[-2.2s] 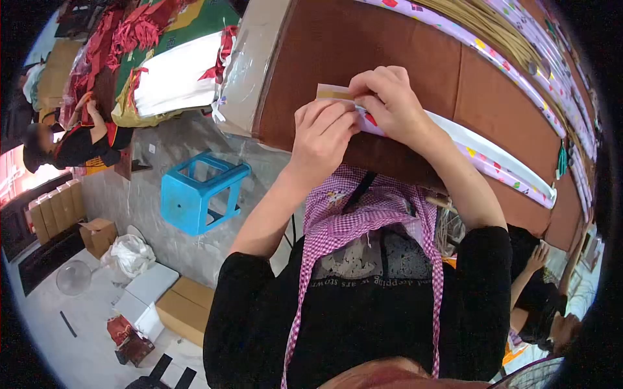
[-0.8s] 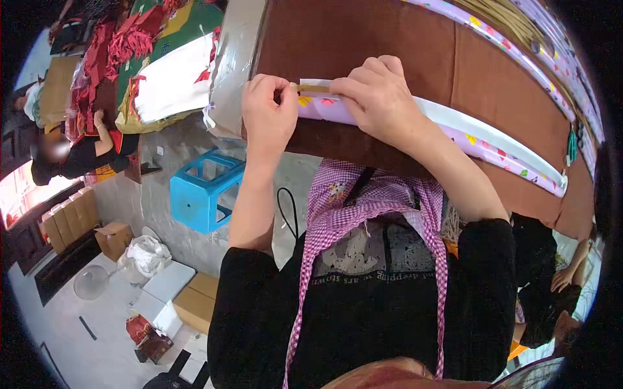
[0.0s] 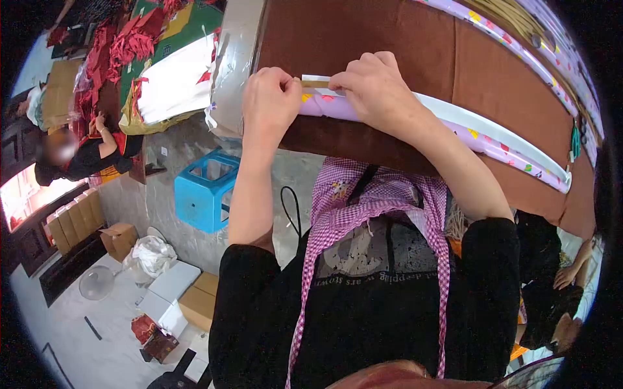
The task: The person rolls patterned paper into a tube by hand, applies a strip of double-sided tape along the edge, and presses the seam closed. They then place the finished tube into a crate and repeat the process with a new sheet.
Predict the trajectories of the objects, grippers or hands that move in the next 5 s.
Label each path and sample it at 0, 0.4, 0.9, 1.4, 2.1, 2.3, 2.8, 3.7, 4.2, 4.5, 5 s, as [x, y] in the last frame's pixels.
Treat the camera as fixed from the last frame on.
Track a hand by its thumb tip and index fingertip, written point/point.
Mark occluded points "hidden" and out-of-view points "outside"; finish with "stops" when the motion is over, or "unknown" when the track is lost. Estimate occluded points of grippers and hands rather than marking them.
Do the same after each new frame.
purple patterned paper tube: [481, 143] [480, 143] [481, 143] [484, 145] [487, 147] [487, 147] [488, 146] [499, 145] [496, 142] [489, 138] [490, 139]
long brown paper strip: [316, 85] [316, 85] [315, 85] [313, 84] [311, 84] [311, 85] [339, 86] [478, 119] stops
left hand: [291, 80]/[286, 87] [291, 80]/[285, 85] [293, 80]/[284, 85] [261, 72]/[251, 75] [330, 114]/[331, 96] [328, 114]/[329, 91] [326, 113]/[326, 91] [321, 121]/[326, 95] [318, 121]/[326, 96] [326, 118]/[328, 98] [334, 106]/[330, 91]
right hand: [350, 89]/[337, 86] [347, 88]/[337, 88] [346, 88]/[336, 88] [347, 87]/[336, 87] [333, 106]/[334, 88] [337, 107]/[336, 86] [356, 85]/[349, 82] [491, 125]/[487, 120] stops

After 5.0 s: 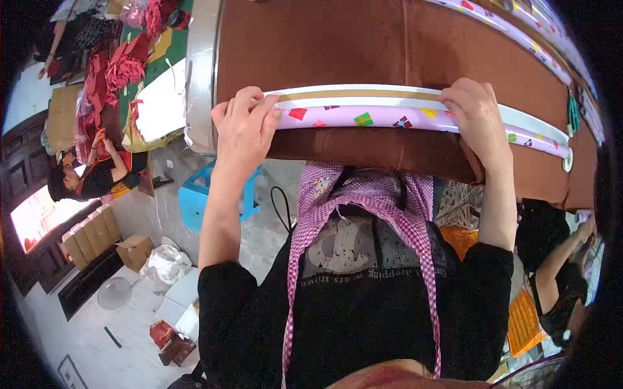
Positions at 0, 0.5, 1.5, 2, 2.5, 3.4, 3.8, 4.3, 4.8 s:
purple patterned paper tube: [450, 120] [454, 124] [452, 123] [450, 120] [455, 121] [459, 122] [452, 124] [439, 131] [448, 131]
long brown paper strip: [434, 97] [436, 98] [436, 95] [456, 101] [459, 100] [466, 103] [458, 107] [451, 114] [436, 112]
left hand: [277, 113]/[274, 100] [285, 113]/[288, 100] [428, 130]/[438, 103] [427, 133]/[435, 101] [425, 135]/[439, 102] [452, 142]/[466, 110] [436, 133]/[448, 114] [437, 146]/[449, 119] [473, 158]/[485, 134]
right hand: [452, 101]/[448, 98] [451, 102]/[448, 98] [448, 103]/[446, 100] [505, 115]/[502, 108] [531, 123]/[528, 116] [530, 121]/[524, 117] [521, 132]/[513, 129] [495, 137]/[490, 132] [509, 145]/[503, 137]

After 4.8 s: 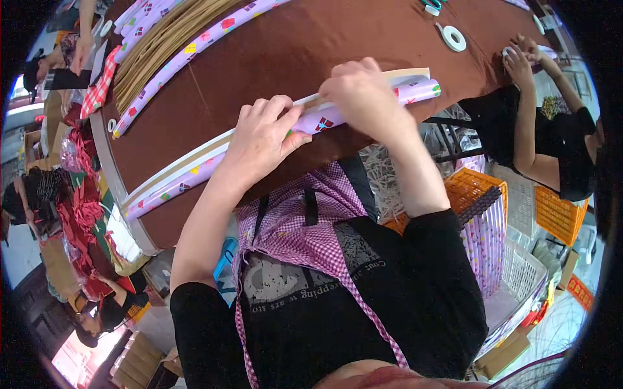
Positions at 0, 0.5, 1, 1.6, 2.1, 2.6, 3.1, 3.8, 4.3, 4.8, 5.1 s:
purple patterned paper tube: [258, 142] [255, 147] [260, 146] [263, 145] [265, 144] [270, 141] [291, 129] [295, 130] [293, 130] [285, 131] [288, 134]
long brown paper strip: [234, 139] [230, 139] [232, 139] [233, 136] [234, 137] [262, 126] [289, 115] [288, 116] [286, 115] [276, 117] [285, 119]
left hand: [306, 139]/[301, 110] [307, 141]/[301, 111] [307, 143]/[302, 110] [306, 143]/[300, 109] [314, 141]/[303, 107] [377, 117]/[368, 92] [396, 112]/[389, 84] [395, 116]/[387, 86] stops
right hand: [335, 95]/[326, 93] [402, 81]/[398, 79] [406, 81]/[400, 79] [406, 81]/[398, 80] [410, 84]/[401, 80] [404, 84]/[404, 84] [433, 70]/[428, 61] [432, 72]/[434, 68] [430, 69]/[431, 68] [442, 66]/[442, 61] [408, 99]/[403, 87]

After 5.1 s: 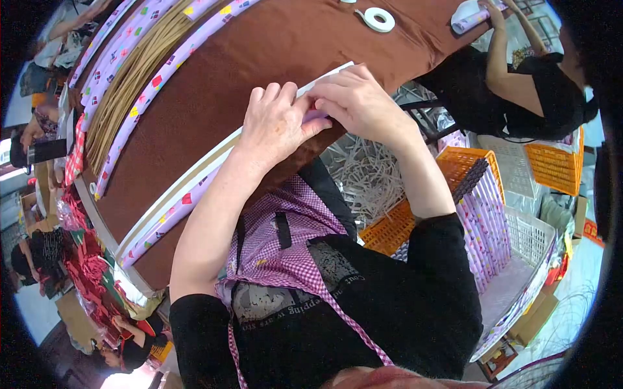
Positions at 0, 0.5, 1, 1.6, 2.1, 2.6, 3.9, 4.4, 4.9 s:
purple patterned paper tube: [216, 175] [211, 180] [200, 187] [211, 164] [198, 196] [186, 204] [187, 201] [178, 215] [159, 213]
long brown paper strip: [210, 162] [204, 168] [190, 176] [202, 155] [190, 187] [178, 192] [181, 194] hidden hidden
left hand: [325, 126]/[310, 97] [326, 125]/[307, 97] [327, 124]/[298, 104] [318, 131]/[289, 106] [191, 218]/[178, 205] [186, 215]/[175, 203] [182, 214]/[176, 207] [182, 222]/[177, 218] [160, 218]/[154, 215]
right hand: [323, 105]/[315, 95] [329, 93]/[321, 76] [326, 115]/[308, 97] [331, 103]/[316, 90] [329, 112]/[315, 97] [199, 156]/[189, 151] [197, 172]/[200, 168] [208, 193]/[196, 190] [189, 186]/[175, 187]

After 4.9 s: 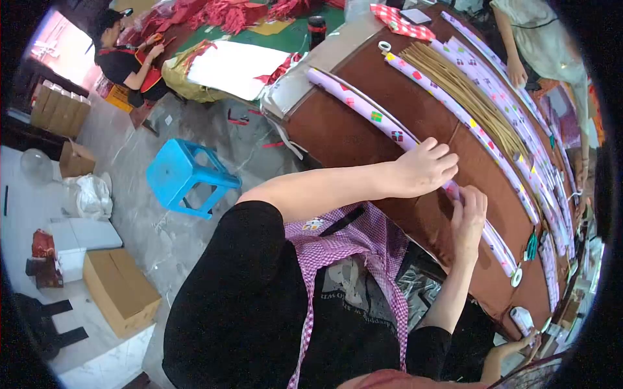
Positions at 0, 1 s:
purple patterned paper tube: [433, 167] [452, 184]

